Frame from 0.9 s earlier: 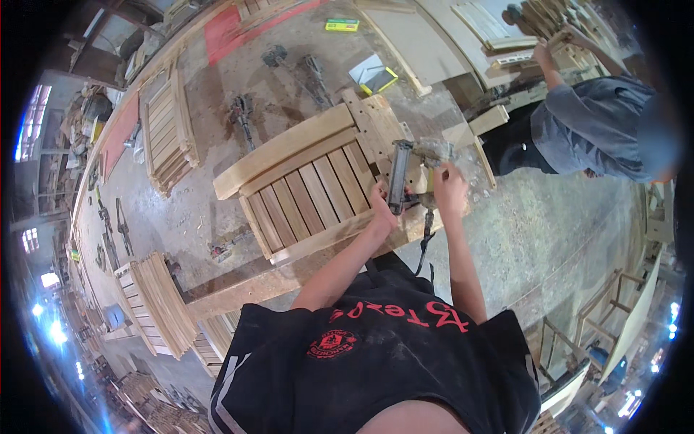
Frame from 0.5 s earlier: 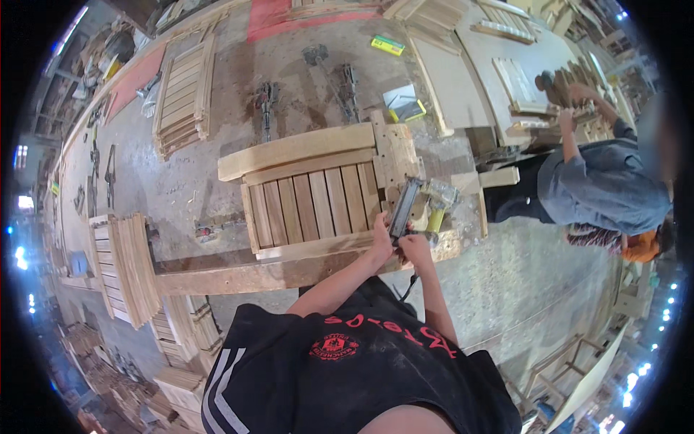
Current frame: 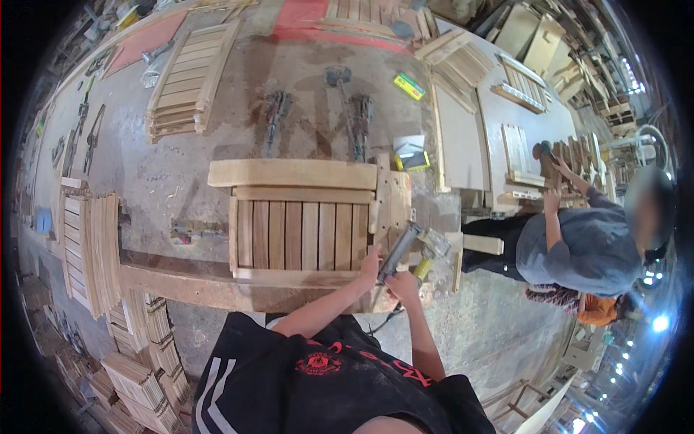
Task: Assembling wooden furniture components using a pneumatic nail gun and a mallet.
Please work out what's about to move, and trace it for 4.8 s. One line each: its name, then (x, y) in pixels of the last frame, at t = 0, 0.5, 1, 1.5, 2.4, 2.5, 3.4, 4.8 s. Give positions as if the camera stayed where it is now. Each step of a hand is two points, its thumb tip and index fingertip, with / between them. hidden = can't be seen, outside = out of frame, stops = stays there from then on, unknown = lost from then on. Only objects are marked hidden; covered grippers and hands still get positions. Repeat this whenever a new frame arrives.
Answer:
slatted wooden panel: (303, 233) (303, 233) (303, 233) (300, 236) (294, 234) (296, 234) (89, 272) (64, 257)
metal toggle clamp with red handle: (275, 117) (275, 117) (277, 101) (273, 107) stops
thick wooden beam: (293, 174) (293, 174) (293, 174) (296, 175) (310, 171) stops
left hand: (369, 244)/(385, 255) (96, 269)/(101, 248) (248, 108)/(261, 113) (258, 152)/(260, 157) (265, 245)/(247, 233) (263, 245)/(243, 233) (90, 305)/(98, 300) (109, 319)/(100, 321)
right hand: (392, 279)/(392, 285) (391, 137)/(377, 142) (414, 123)/(400, 137) (316, 201)/(333, 182) (356, 252)/(365, 243) (353, 250)/(364, 242) (112, 199)/(124, 187) (88, 208)/(82, 207)

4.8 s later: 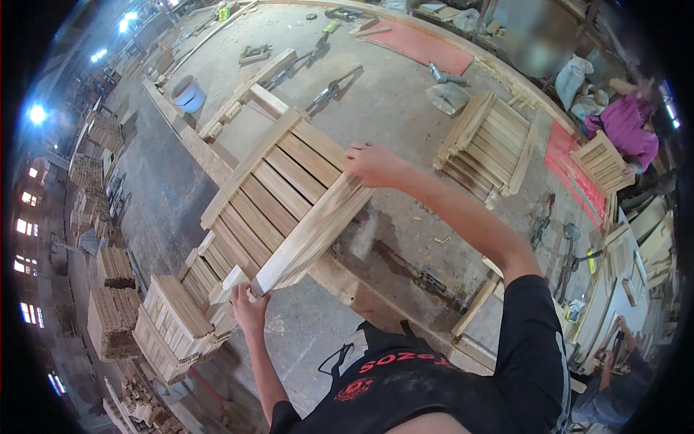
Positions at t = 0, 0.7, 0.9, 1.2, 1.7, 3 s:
slatted wooden panel: (284, 201) (316, 182) stops
slatted wooden panel: (493, 139) (493, 139) (493, 139) (492, 145) (492, 285) (498, 329)
left hand: (268, 297)/(249, 289) (264, 267)/(247, 259) (347, 246)/(348, 244) (485, 201)/(486, 205) (445, 325)/(448, 317) (470, 317)/(460, 313)
right hand: (362, 179)/(351, 170) (408, 160)/(406, 140) (503, 153)/(520, 169) (506, 177)/(505, 184) (512, 347)/(517, 342) (499, 366)/(503, 364)

